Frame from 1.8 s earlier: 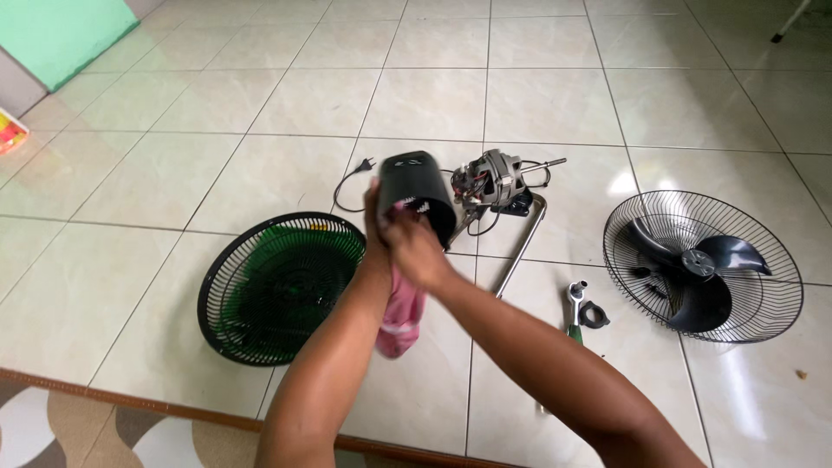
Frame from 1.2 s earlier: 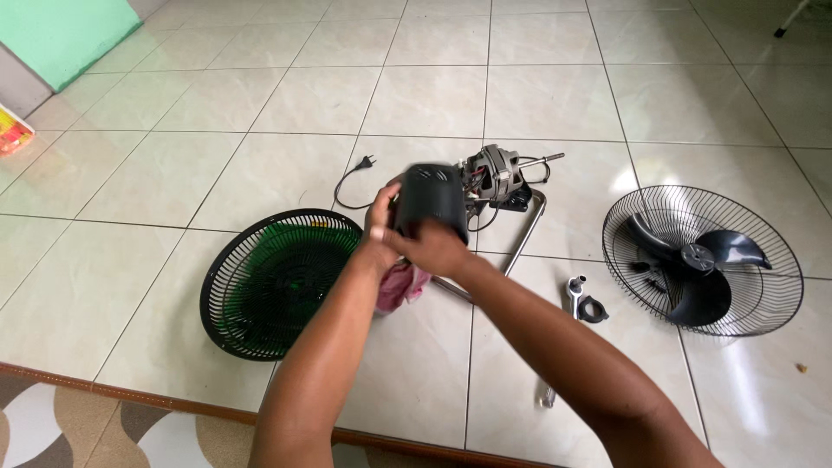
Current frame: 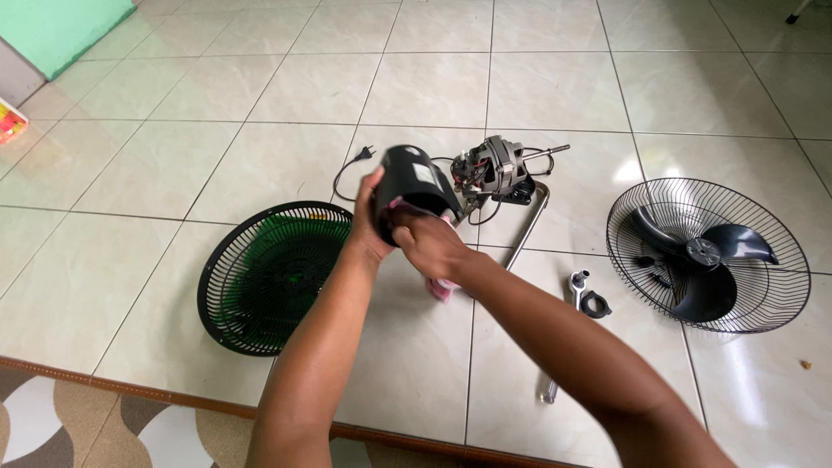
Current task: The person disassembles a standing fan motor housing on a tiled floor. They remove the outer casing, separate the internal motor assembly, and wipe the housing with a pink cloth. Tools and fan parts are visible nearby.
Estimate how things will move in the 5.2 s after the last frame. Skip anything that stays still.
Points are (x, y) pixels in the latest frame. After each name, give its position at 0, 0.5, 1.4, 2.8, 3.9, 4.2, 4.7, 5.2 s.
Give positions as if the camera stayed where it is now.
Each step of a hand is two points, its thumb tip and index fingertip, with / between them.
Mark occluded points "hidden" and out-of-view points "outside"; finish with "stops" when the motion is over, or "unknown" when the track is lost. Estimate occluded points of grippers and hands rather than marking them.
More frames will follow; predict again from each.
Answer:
black plastic motor housing: (415, 192) (426, 208) (425, 215) (572, 225) (588, 241) (582, 231) (573, 228) (593, 244)
pink cloth: (442, 285) (459, 293) (444, 299) (605, 258) (633, 262) (626, 259) (620, 242) (624, 266)
left hand: (376, 168)/(414, 172) (393, 195)/(425, 199) (390, 217)/(412, 230) (545, 197)/(577, 212) (558, 222)/(592, 234) (554, 211)/(589, 228) (554, 195)/(587, 217) (572, 217)/(605, 234)
right hand: (402, 234)/(395, 229) (413, 230)/(400, 221) (413, 261)/(411, 252) (551, 256)/(545, 243) (573, 237)/(565, 225) (560, 250)/(553, 229) (561, 275)/(554, 270) (568, 249)/(574, 243)

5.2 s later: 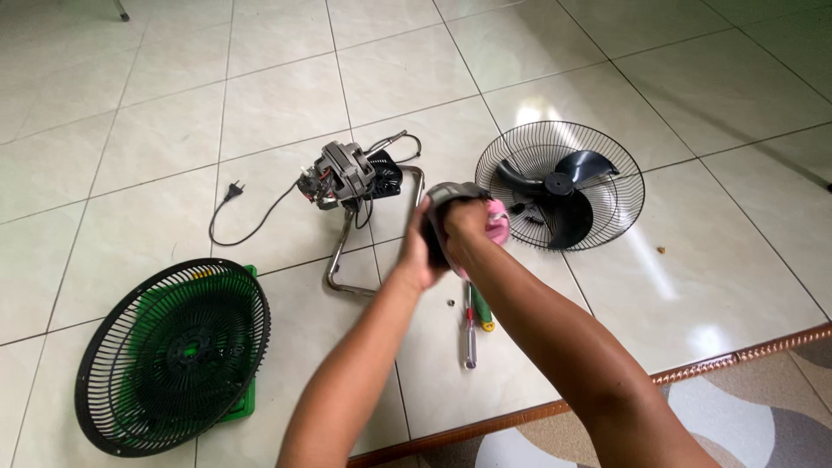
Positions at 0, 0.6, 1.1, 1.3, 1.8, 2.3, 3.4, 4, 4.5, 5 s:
black plastic motor housing: (450, 214) (449, 213) (424, 216) (431, 219) (419, 232) (413, 235) (425, 193) (428, 190) (450, 209) (450, 197)
pink cloth: (495, 222) (498, 224) (466, 206) (468, 209) (437, 210) (535, 161) (477, 246) (485, 256) (469, 290) (433, 247)
left hand: (421, 196)/(460, 202) (422, 203)/(456, 206) (403, 194)/(440, 207) (419, 191)/(452, 211) (393, 200)/(432, 211) (384, 203)/(417, 218) (387, 202)/(417, 192) (391, 202)/(417, 202) (409, 196)/(442, 199) (408, 185)/(443, 193)
right hand: (445, 222)/(449, 215) (437, 212)/(440, 206) (422, 248)/(414, 240) (425, 237)/(420, 230) (449, 206)/(435, 198) (573, 109)/(572, 95) (405, 217)/(398, 198) (402, 220)/(392, 202) (426, 203)/(417, 196) (440, 184)/(435, 174)

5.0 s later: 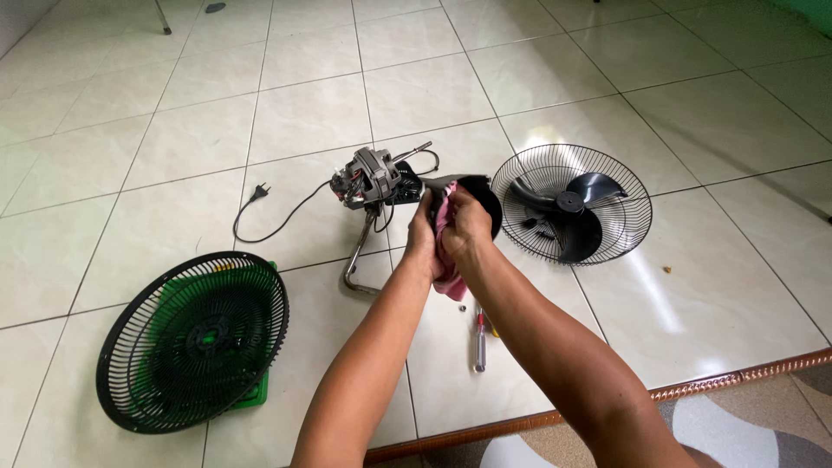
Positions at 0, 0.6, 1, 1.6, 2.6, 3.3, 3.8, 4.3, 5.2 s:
black plastic motor housing: (465, 205) (438, 200) (440, 207) (456, 219) (458, 210) (436, 205) (460, 210) (451, 205) (430, 210)
pink cloth: (446, 254) (473, 237) (441, 226) (477, 284) (475, 295) (453, 297) (464, 301) (446, 287) (474, 292)
left hand: (426, 192)/(459, 202) (397, 175)/(442, 187) (420, 176)/(387, 204) (446, 197)/(419, 211) (442, 194)/(425, 195) (410, 181)/(408, 179) (441, 190)/(422, 184) (413, 180)/(445, 190) (395, 170)/(416, 195)
right hand: (456, 194)/(452, 184) (502, 167)/(501, 154) (449, 241)/(441, 228) (438, 218)/(433, 220) (444, 231)/(442, 226) (445, 264)/(424, 250) (434, 231)/(431, 223) (435, 229)/(430, 222) (472, 233)/(462, 214)

